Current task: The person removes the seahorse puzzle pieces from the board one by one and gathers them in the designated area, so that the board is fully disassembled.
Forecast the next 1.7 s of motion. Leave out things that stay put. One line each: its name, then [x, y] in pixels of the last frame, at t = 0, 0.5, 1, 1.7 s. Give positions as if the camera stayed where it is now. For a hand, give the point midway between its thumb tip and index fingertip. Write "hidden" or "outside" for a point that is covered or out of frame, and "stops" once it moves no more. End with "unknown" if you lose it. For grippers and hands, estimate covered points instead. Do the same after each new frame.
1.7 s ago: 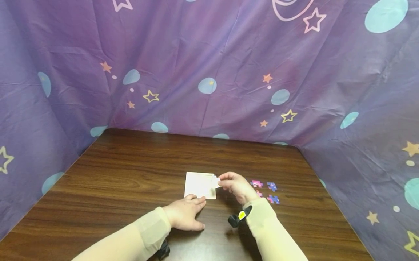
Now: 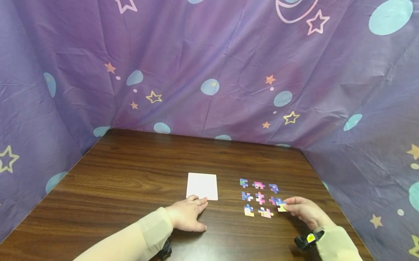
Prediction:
blue and yellow puzzle piece: [281, 206] [283, 213] stops
right hand: [287, 204] [290, 210] stops

